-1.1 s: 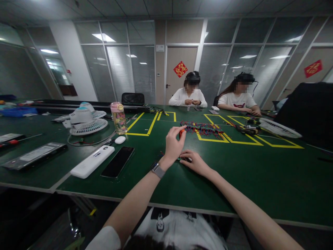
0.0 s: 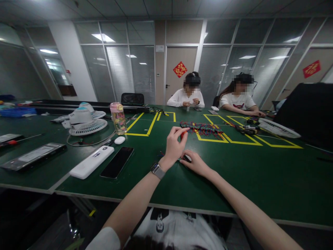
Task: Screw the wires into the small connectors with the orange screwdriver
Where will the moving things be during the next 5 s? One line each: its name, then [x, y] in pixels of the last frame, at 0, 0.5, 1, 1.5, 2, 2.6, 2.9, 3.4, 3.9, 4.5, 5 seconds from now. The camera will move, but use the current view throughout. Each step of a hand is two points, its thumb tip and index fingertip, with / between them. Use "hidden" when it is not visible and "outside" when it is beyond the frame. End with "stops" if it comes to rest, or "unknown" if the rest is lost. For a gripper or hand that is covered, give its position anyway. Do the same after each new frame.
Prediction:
orange-handled screwdriver: [182, 136] [180, 136] [180, 135] [179, 135] [181, 135] [181, 134] [180, 132] [170, 128] [171, 150] stops
left hand: [187, 133]/[190, 129] [186, 133]/[187, 129] [184, 132]/[187, 127] [182, 131]/[188, 127] [186, 132]/[187, 129] [184, 132]/[188, 127] [184, 132]/[185, 126] [170, 126]/[172, 119] [175, 161]/[175, 156] [176, 161]/[174, 156] [177, 160]/[176, 154]

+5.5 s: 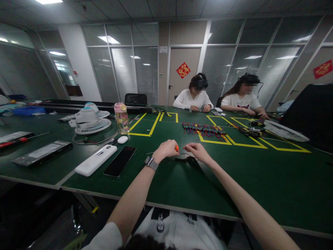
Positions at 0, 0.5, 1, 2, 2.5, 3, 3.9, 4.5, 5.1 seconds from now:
orange-handled screwdriver: [172, 149] [173, 150] [172, 145] [174, 146] [175, 147] [179, 149] [181, 151] stops
small connector with wires: [182, 156] [183, 157] [181, 157] [299, 166] [319, 170] [314, 167] [310, 165] [305, 163] [305, 163]
left hand: [179, 155]/[177, 153] [178, 155]/[178, 153] [179, 145]/[178, 144] [182, 146]/[181, 147] [183, 147]/[181, 148] [186, 149]/[185, 150] [189, 151]/[187, 152] stops
right hand: [186, 146]/[183, 150] [180, 162]/[179, 156] [180, 160]/[179, 157] [298, 167]/[299, 170] [310, 167]/[313, 174] [312, 168]/[311, 172] unknown

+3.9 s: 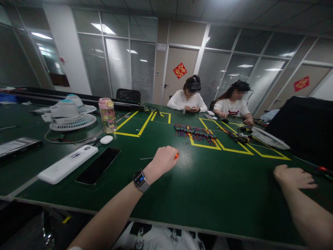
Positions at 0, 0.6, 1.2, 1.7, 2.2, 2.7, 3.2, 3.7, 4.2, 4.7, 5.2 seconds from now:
orange-handled screwdriver: [171, 156] [172, 159] [172, 158] [172, 159] [167, 149] [165, 142] [168, 146] [172, 147] [173, 148] [173, 147] [171, 146]
small connector with wires: hidden [179, 129] [177, 128] [175, 129] [172, 142] [167, 166] stops
left hand: [178, 156]/[177, 157] [180, 158]/[178, 159] [179, 158]/[177, 159] [179, 158]/[177, 159] [177, 149]/[175, 150] [166, 128]/[170, 133] [167, 130]/[169, 134] [174, 134]/[178, 137] [178, 139]/[184, 137] [176, 136]/[181, 134] [175, 137]/[178, 132]

